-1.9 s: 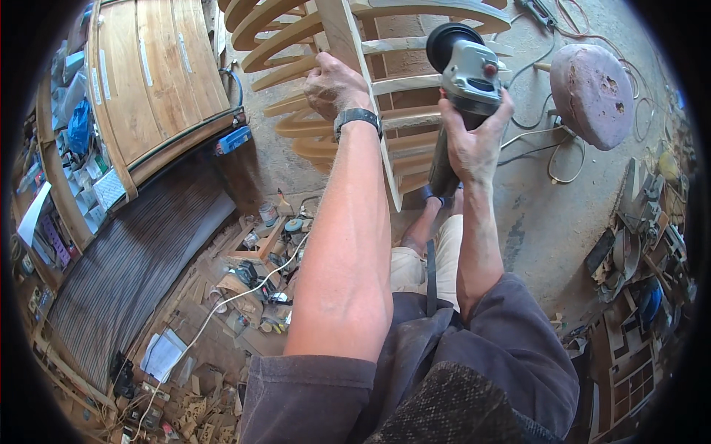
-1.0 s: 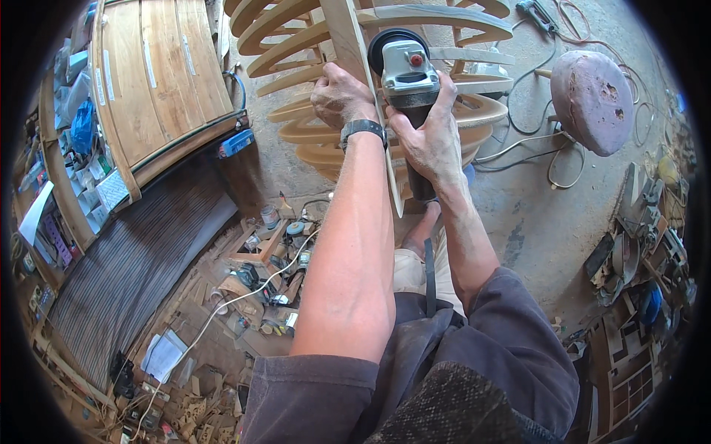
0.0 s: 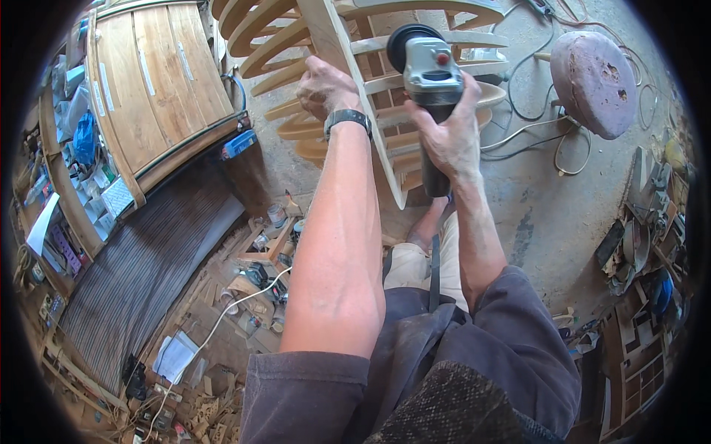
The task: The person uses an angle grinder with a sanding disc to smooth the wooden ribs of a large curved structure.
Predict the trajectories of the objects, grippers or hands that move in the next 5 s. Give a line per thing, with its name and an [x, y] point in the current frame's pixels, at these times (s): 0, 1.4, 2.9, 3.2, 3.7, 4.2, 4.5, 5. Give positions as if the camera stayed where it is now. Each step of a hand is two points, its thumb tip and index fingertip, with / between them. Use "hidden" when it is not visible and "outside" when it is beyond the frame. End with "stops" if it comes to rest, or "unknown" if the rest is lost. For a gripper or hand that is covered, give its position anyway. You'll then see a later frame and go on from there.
angle grinder with black sanding disc: [433, 91] [408, 131] [427, 161] [419, 162] [427, 160] [427, 162] [419, 156] [415, 144]
left hand: [308, 64]/[333, 71] [311, 62]/[330, 73] [295, 48]/[308, 61] [297, 46]/[303, 58] [307, 45]/[307, 50] [304, 45]/[305, 51] [295, 44]/[297, 58] [294, 44]/[308, 59]
right hand: [409, 107]/[456, 71] [393, 153]/[431, 105] [411, 180]/[448, 137] [403, 181]/[441, 140] [411, 178]/[448, 138] [408, 178]/[448, 139] [399, 172]/[439, 132] [396, 163]/[435, 118]

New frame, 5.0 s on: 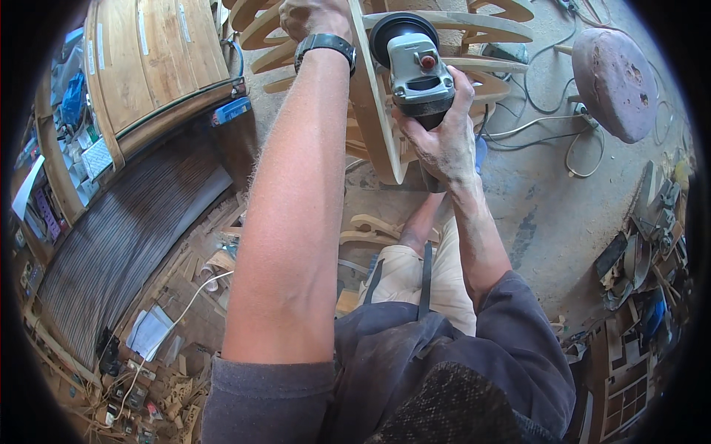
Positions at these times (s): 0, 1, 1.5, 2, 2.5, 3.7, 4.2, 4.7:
angle grinder with black sanding disc: [422, 94] [415, 67] [456, 80] [432, 39] [410, 24] [548, 129] [590, 139] [490, 77]
left hand: outside/[304, 3] outside/[311, 6] outside/[312, 10] outside/[318, 13] outside/[325, 10] outside/[309, 10] outside/[301, 14] outside
right hand: [397, 115]/[450, 66] [393, 91]/[448, 40] [428, 94]/[482, 58] [410, 56]/[461, 14] [390, 43]/outside [539, 129]/[568, 116] [577, 140]/[604, 125] [474, 92]/[507, 58]

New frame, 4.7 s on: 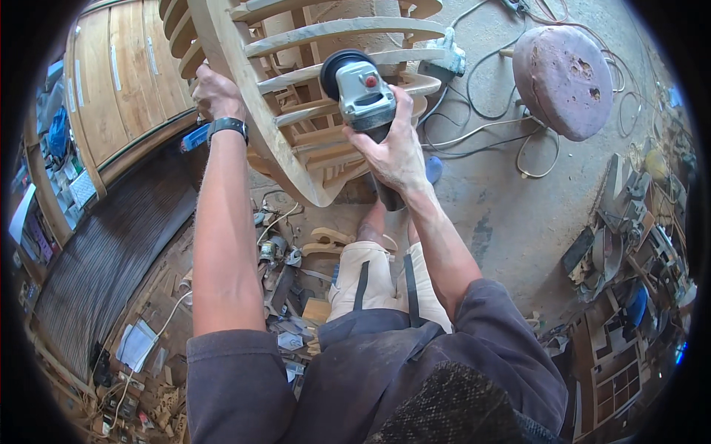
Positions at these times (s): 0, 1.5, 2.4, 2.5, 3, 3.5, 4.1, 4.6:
angle grinder with black sanding disc: [369, 113] [407, 112] [348, 116] [376, 110] [360, 114] [334, 120] [358, 111] [387, 103]
right hand: [349, 132]/[391, 88] [384, 123]/[427, 92] [333, 134]/[377, 90] [355, 124]/[404, 87] [345, 132]/[389, 89] [328, 138]/[364, 93] [339, 124]/[385, 91] [361, 110]/[405, 87]

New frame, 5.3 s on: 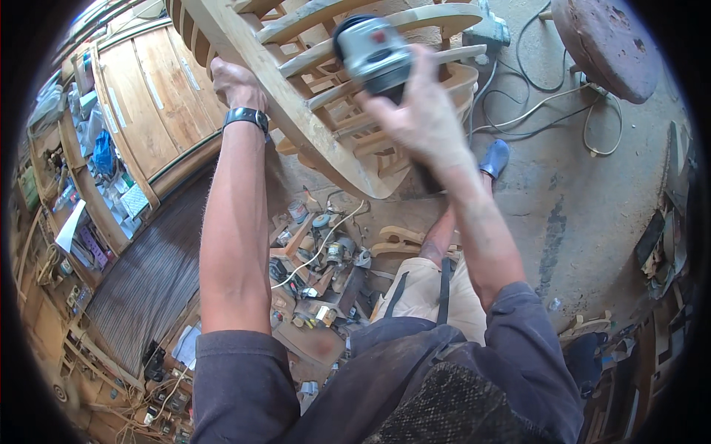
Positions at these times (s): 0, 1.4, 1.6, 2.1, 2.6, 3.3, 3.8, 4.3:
angle grinder with black sanding disc: [386, 78] [397, 77] [465, 67] [444, 73] [403, 78] [447, 65] [553, 128] [530, 110]
left hand: [221, 54]/[243, 39] [217, 56]/[240, 39] [220, 58]/[243, 43] [218, 60]/[241, 46] [218, 58]/[240, 41] [215, 57]/[239, 39] [210, 53]/[238, 44] [206, 57]/[213, 49]
right hand: [376, 97]/[417, 56] [382, 97]/[424, 55] [437, 63]/[478, 49] [414, 79]/[464, 52] [387, 94]/[429, 54] [416, 77]/[464, 50] [559, 124]/[563, 112] [538, 106]/[534, 96]

